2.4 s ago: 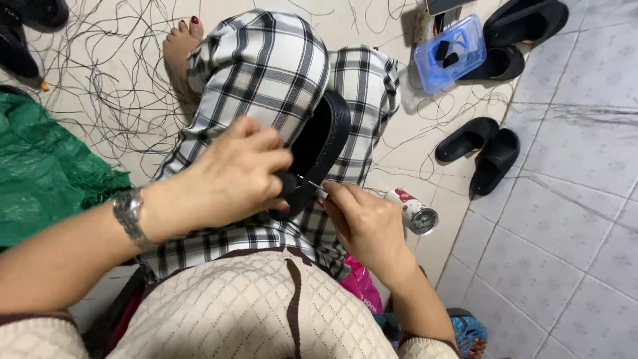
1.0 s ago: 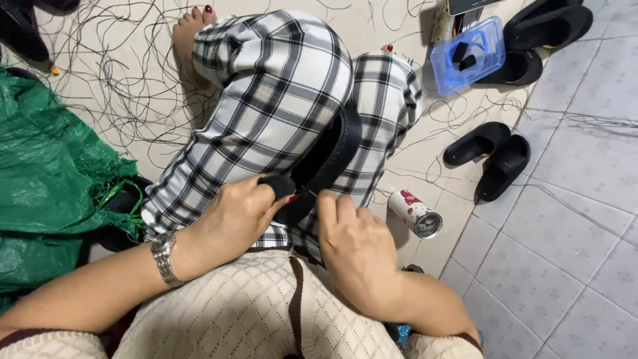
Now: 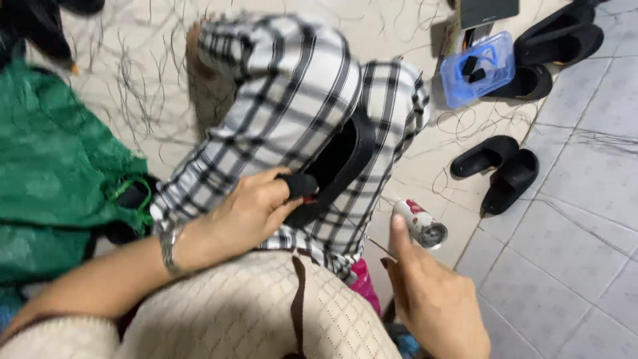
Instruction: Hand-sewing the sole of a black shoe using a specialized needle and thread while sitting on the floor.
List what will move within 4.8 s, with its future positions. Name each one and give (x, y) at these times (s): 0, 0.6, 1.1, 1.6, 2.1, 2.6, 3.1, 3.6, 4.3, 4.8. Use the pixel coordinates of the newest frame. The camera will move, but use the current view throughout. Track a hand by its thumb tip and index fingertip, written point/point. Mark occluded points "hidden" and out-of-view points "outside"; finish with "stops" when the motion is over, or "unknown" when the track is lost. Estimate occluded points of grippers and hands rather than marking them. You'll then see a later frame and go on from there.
black slide shoe: (337, 168) (343, 165) (327, 169) (332, 165) (345, 169) (324, 158) (320, 171) (320, 171) (316, 180) (332, 169)
sewing awl with brass-coloured handle: (391, 255) (401, 224) (361, 223) (491, 223) (361, 218) (339, 168) (359, 251) (367, 203) (355, 204) (374, 223)
black sewing thread: (344, 225) (356, 212) (350, 206) (344, 199) (337, 191) (326, 189) (314, 186) (302, 182) (303, 195) (309, 194)
left hand: (305, 200)/(301, 201) (314, 201)/(299, 198) (242, 178)/(255, 162) (263, 196)/(256, 200) (330, 150)/(330, 178) (303, 213)/(269, 216) (227, 169)/(247, 163) (233, 113)/(215, 98) (331, 144)/(307, 151) (324, 184)/(295, 181)
right hand: (383, 262)/(377, 212) (368, 223)/(387, 237) (374, 217)/(376, 211) (485, 218)/(517, 202) (333, 202)/(332, 211) (333, 164)/(371, 107) (339, 271)/(327, 241) (363, 209)/(338, 182) (353, 216)/(331, 188) (348, 256)/(339, 214)

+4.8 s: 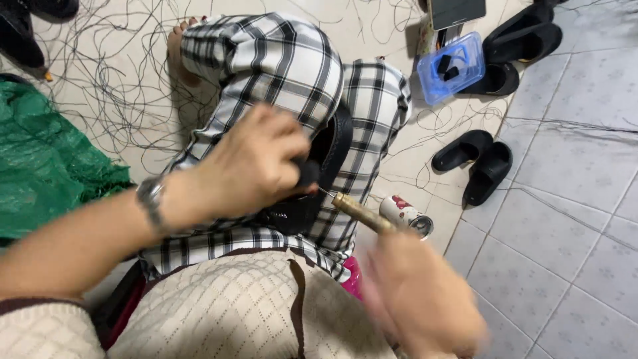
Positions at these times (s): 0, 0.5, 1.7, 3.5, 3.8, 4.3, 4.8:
black slide shoe: (319, 168) (311, 172) (317, 167) (301, 172) (307, 166) (314, 153) (314, 153)
sewing awl with brass-coloured handle: (361, 212) (357, 206) (339, 192) (552, 261) (412, 201) (346, 198) (345, 199)
black sewing thread: (297, 191) (302, 190) (296, 176) (426, 230) (382, 207) (317, 173) (307, 177)
left hand: (311, 180)/(283, 178) (292, 194)/(264, 193) (284, 184)/(285, 176) (13, 54)/(23, 46) (257, 187)/(253, 192) (317, 137)/(304, 167) (78, 103)/(101, 109)
right hand: (336, 245)/(326, 202) (375, 335)/(373, 291) (346, 207)/(313, 168) (538, 267)/(581, 256) (411, 198)/(423, 180) (316, 190)/(318, 201) (347, 222)/(335, 193)

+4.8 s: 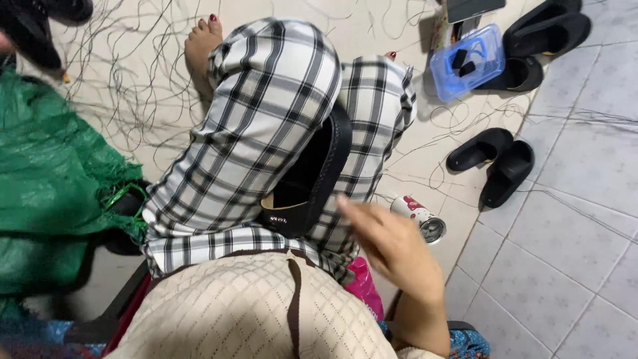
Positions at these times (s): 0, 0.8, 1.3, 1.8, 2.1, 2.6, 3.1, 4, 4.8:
black slide shoe: (309, 175) (297, 185) (316, 173) (310, 177) (310, 177) (318, 173) (304, 175) (316, 169) (320, 171)
sewing awl with brass-coloured handle: (349, 213) (346, 214) (330, 200) (329, 201) (328, 201) (337, 206) (365, 228) (339, 209) (329, 200)
black sewing thread: (308, 191) (289, 198) (290, 194) (290, 191) (286, 191) (304, 198) (297, 197) hidden (308, 199)
left hand: (86, 118)/(109, 122) (309, 153)/(289, 156) (292, 201)/(282, 202) (269, 214)/(264, 216) (261, 231)/(246, 229) (290, 213)/(281, 214) (254, 177)/(259, 174) (294, 212)/(280, 216) (287, 210)/(300, 204)
right hand: (350, 236)/(337, 209) (348, 232)/(324, 189) (337, 211)/(335, 192) (334, 207)/(332, 196) (334, 210)/(332, 193) (337, 214)/(323, 197) (355, 230)/(355, 191) (340, 221)/(326, 183) (336, 205)/(335, 194)

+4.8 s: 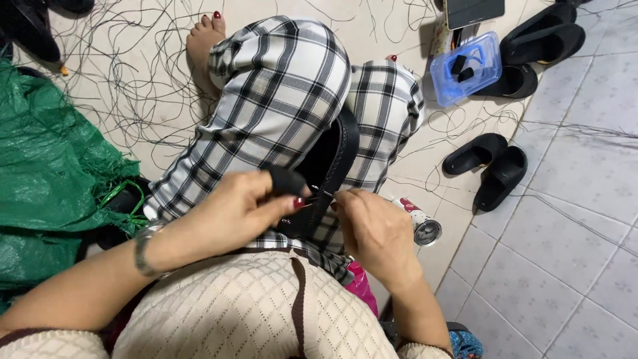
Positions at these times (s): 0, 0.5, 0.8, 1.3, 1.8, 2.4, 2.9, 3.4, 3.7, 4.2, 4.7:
black slide shoe: (325, 170) (324, 177) (320, 174) (324, 172) (324, 172) (324, 172) (324, 172) (306, 185) (301, 192) (317, 173) (319, 174)
sewing awl with brass-coloured handle: (334, 198) (364, 233) (361, 222) (340, 222) (579, 282) (355, 216) (358, 210) (362, 204) (354, 214) (326, 191) (327, 190)
black sewing thread: (313, 197) (326, 217) (323, 217) (303, 208) (440, 242) (327, 187) (288, 169) (244, 150) (257, 133) (203, 214) (200, 225)
left hand: (292, 208)/(305, 202) (298, 206)/(320, 162) (319, 203)/(309, 188) (282, 217)/(308, 179) (127, 91)/(115, 110) (320, 155)/(317, 176) (213, 170)/(222, 164) (311, 171)/(292, 158) (317, 164)/(300, 162) (303, 202)/(284, 200) (296, 190)/(286, 188)
right hand: (341, 204)/(340, 192) (345, 235)/(342, 215) (339, 228)/(338, 230) (324, 219)/(317, 206) (577, 262)/(603, 261) (327, 199)/(326, 211) (355, 246)/(336, 227) (362, 214)/(333, 184) (359, 232)/(334, 187) (336, 207)/(338, 184) (338, 199)/(330, 188)

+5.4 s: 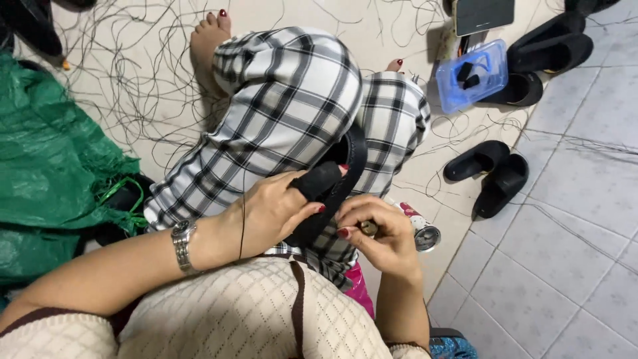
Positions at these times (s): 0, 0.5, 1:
sewing awl with brass-coloured handle: (368, 228) (391, 235) (567, 290)
black sewing thread: (243, 214) (230, 214) (441, 248)
left hand: (324, 207)/(319, 195) (303, 210)/(292, 201) unknown
right hand: (339, 231)/(342, 229) (364, 236)/(353, 230) (604, 280)/(629, 283)

